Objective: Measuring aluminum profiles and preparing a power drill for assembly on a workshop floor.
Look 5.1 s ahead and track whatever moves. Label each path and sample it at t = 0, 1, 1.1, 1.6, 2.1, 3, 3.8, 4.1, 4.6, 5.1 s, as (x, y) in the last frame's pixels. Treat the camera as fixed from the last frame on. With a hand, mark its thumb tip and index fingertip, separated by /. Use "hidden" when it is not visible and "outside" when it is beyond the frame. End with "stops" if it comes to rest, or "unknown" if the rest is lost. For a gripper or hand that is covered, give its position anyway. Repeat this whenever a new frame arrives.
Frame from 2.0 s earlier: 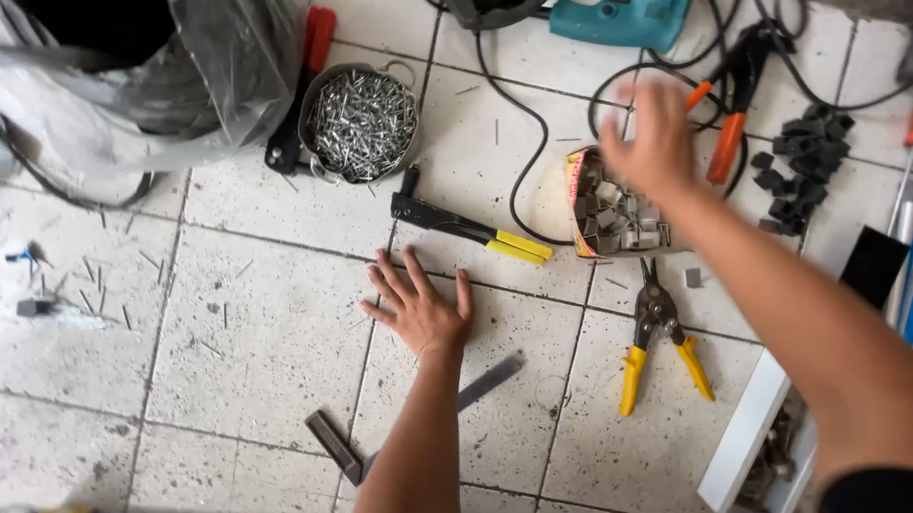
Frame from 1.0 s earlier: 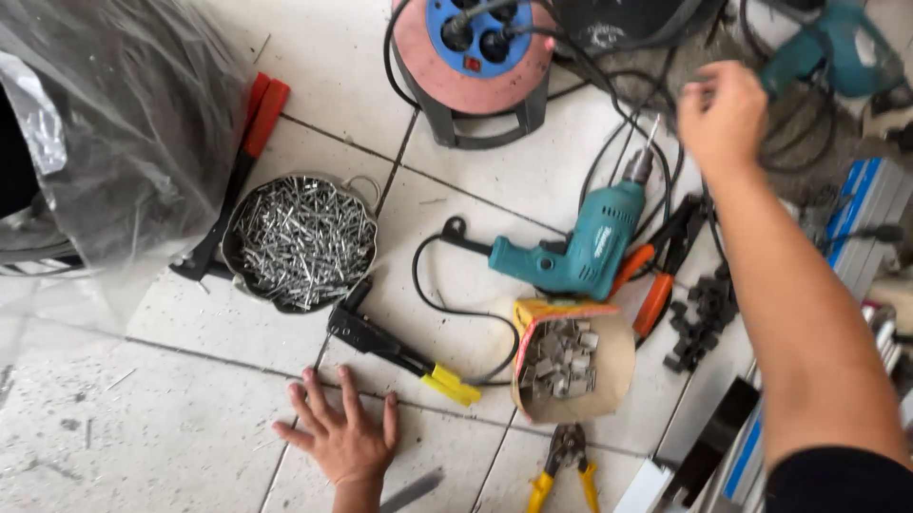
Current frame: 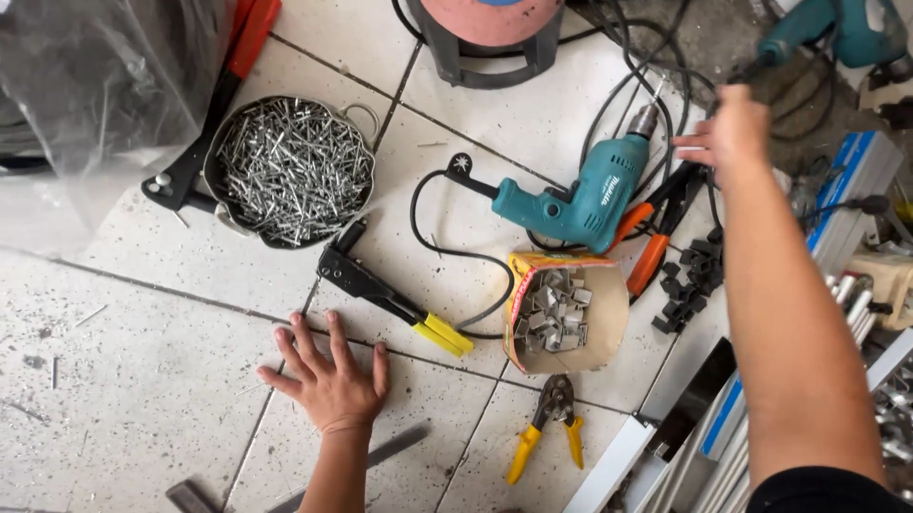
teal corded power drill: (599, 200) outside outside outside outside outside outside outside outside outside
left hand: (380, 343)/(331, 311) (381, 372)/(334, 328) (367, 397)/(330, 343) outside outside outside outside outside outside outside

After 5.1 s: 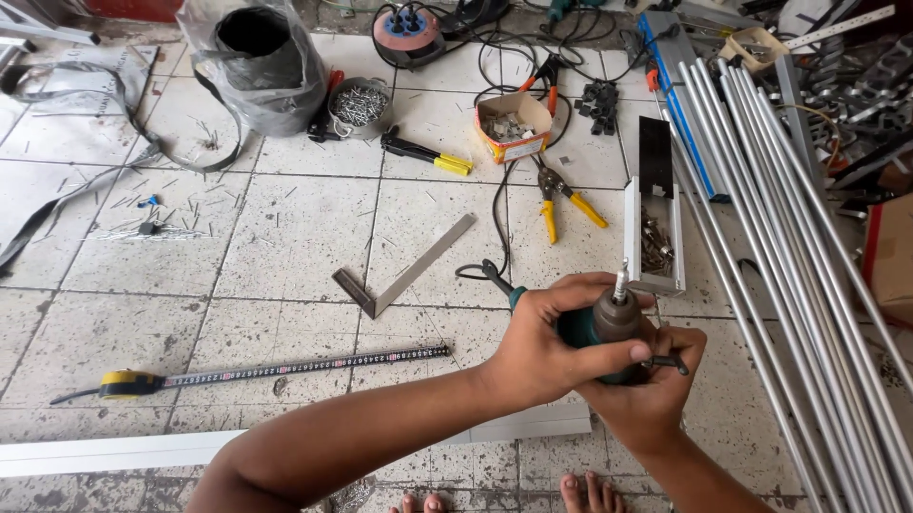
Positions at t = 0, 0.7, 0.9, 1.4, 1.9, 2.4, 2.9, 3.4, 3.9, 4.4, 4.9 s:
teal corded power drill: (596, 331) (568, 349) (561, 348) (551, 348) (548, 345) (549, 340) (552, 342) (547, 344) (588, 290) (577, 330) (545, 317)
metal chuck key: (666, 362) (620, 362) (611, 363) (596, 359) (588, 358) (582, 353) (588, 348) (583, 346) (600, 322) (614, 302) (541, 317)
left hand: (641, 352)/(636, 310) (569, 265)/(578, 262) (565, 279)/(567, 264) (552, 274)/(540, 273) (545, 279)/(544, 268) (535, 268)/(535, 269) (540, 257)/(536, 266) (523, 247)/(516, 259) (654, 310)/(608, 266) (541, 285)/(550, 310) (573, 328)/(548, 351)
right hand: (570, 371)/(650, 349) (541, 378)/(616, 349) (536, 381)/(609, 352) (528, 379)/(595, 350) (524, 378)/(591, 348) (518, 373)/(585, 346) (524, 372)/(587, 345) (525, 372)/(583, 342) (562, 326)/(614, 303) (585, 323)/(615, 299) (548, 314)/(545, 330)

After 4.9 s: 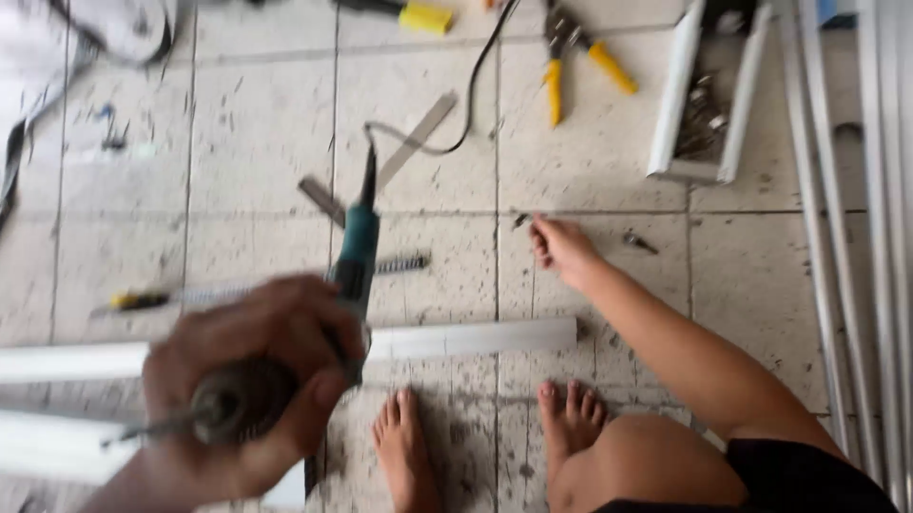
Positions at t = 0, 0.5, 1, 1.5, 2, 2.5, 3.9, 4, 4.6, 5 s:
teal corded power drill: (314, 349) (410, 251) (444, 217) (465, 225) (481, 238) (472, 242) (478, 240) (481, 240) (492, 235) (491, 236)
metal chuck key: (525, 221) (557, 233) (597, 251) (559, 247) (567, 256) (565, 261) (488, 264) stops
left hand: (342, 374)/(327, 392) (453, 313)/(440, 318) (482, 272)/(473, 271) (507, 284)/(499, 270) (487, 274)/(479, 259) (473, 283)/(474, 238) (476, 293)/(479, 262) stops
right hand: (534, 217)/(528, 237) (565, 241)/(546, 246) (606, 269)/(590, 265) (561, 264)/(547, 257) (567, 267)/(552, 263) (563, 270)/(554, 270) (479, 276)/(483, 281) (477, 278)/(483, 285) (484, 275)/(495, 284) (478, 278)/(489, 291)

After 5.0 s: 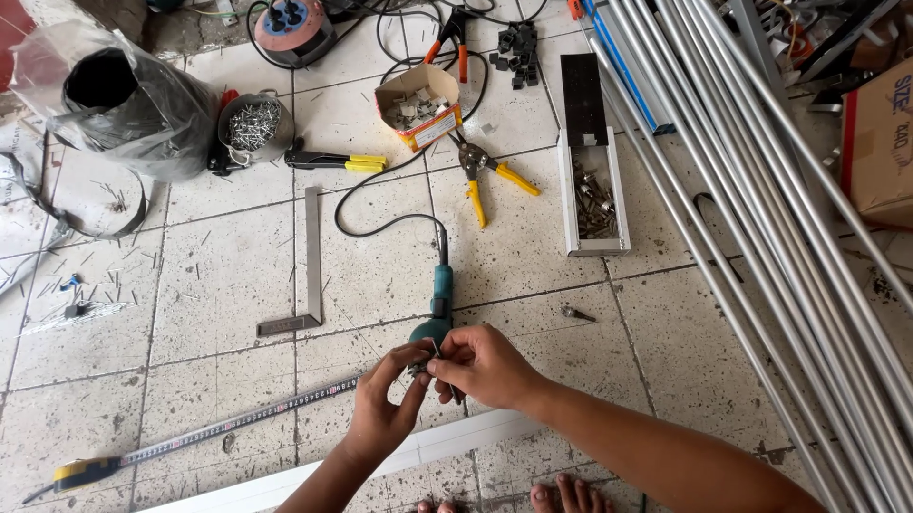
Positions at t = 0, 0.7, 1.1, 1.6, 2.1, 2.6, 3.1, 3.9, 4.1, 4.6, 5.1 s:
teal corded power drill: (432, 329) (432, 332) (429, 331) (425, 333) (428, 335) (430, 334) (427, 333) (426, 333) (425, 334) (416, 340) (408, 342)

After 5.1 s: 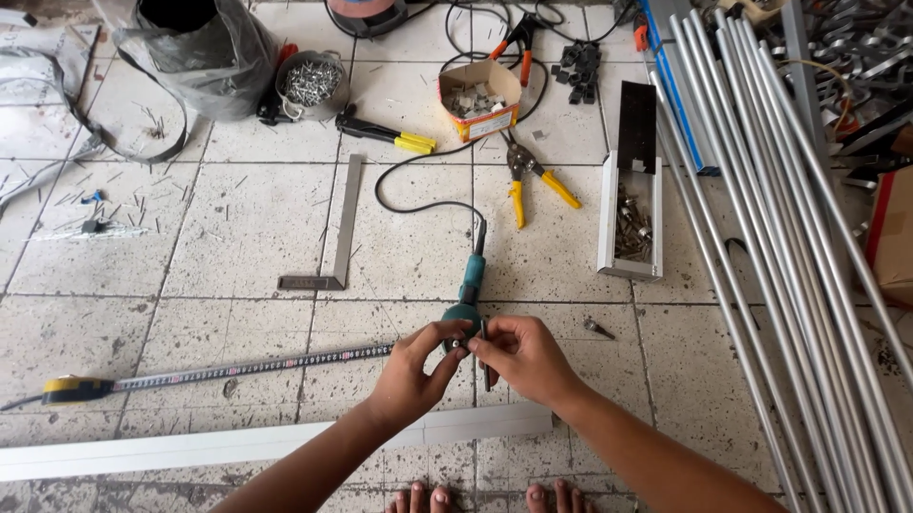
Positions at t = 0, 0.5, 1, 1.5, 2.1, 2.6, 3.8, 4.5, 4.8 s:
left hand: (463, 352)/(466, 328) (462, 347)/(465, 336) (457, 341)/(465, 329) (457, 351)/(453, 331) (449, 351)/(448, 322) (461, 350)/(450, 321) (464, 352)/(449, 332) (464, 351)/(465, 338) (467, 349)/(468, 343)
right hand: (468, 346)/(481, 359) (472, 341)/(473, 351) (480, 329)/(482, 339) (478, 342)/(476, 347) (475, 346)/(472, 350) (481, 349)/(477, 352) (466, 348)/(473, 359) (469, 345)/(474, 358) (468, 336)/(476, 360)

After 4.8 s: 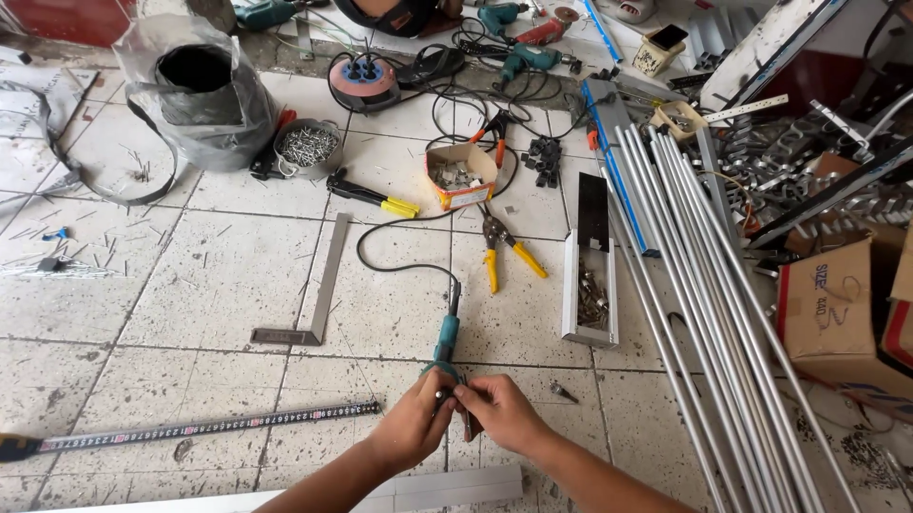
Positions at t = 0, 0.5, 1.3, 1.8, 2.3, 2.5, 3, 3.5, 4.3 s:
teal corded power drill: (442, 369) (437, 370) (438, 364) (438, 363) (439, 362) (439, 360) (434, 357) (424, 352) (405, 342)
left hand: (453, 401)/(454, 396) (453, 400)/(455, 393) (456, 396)/(460, 387) (456, 393)/(459, 385) (455, 393)/(458, 383) (454, 390)/(458, 379) (449, 389)/(450, 377) (438, 386)/(443, 376) (404, 371)/(423, 369)
right hand: (453, 390)/(460, 414) (452, 385)/(459, 406) (457, 365)/(460, 400) (458, 366)/(457, 398) (457, 369)/(457, 400) (454, 363)/(457, 397) (453, 356)/(448, 395) (446, 358)/(451, 394) (432, 345)/(439, 387)

